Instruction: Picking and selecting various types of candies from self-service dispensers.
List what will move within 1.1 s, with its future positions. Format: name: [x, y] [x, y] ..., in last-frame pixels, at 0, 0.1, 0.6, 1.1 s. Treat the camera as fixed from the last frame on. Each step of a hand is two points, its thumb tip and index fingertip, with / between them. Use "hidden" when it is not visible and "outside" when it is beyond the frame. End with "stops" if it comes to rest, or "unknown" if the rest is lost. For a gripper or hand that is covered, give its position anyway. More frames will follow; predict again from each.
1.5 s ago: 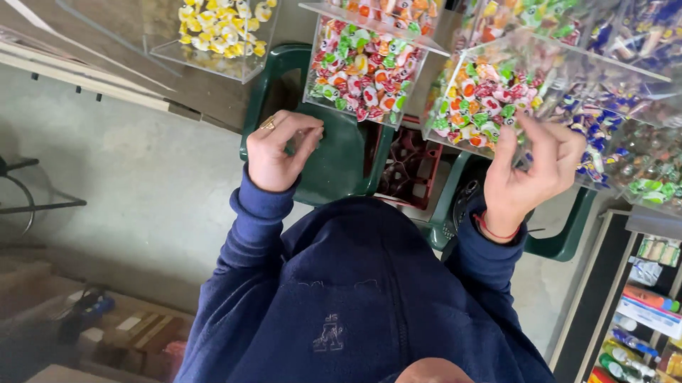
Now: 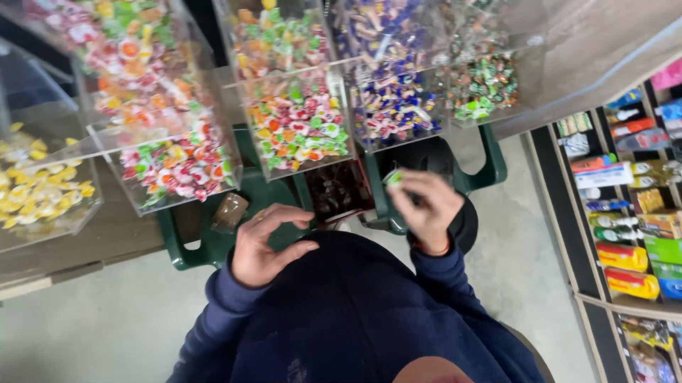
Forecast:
green wrapped candy: [394, 179] [469, 130] [429, 111] hidden
left hand: [315, 247]/[307, 217] [309, 244]/[301, 219] [263, 251]/[257, 240] [55, 253]/[47, 248]
right hand: [396, 182]/[407, 180] [453, 142]/[467, 141] [438, 116]/[440, 110] [301, 188]/[302, 182]

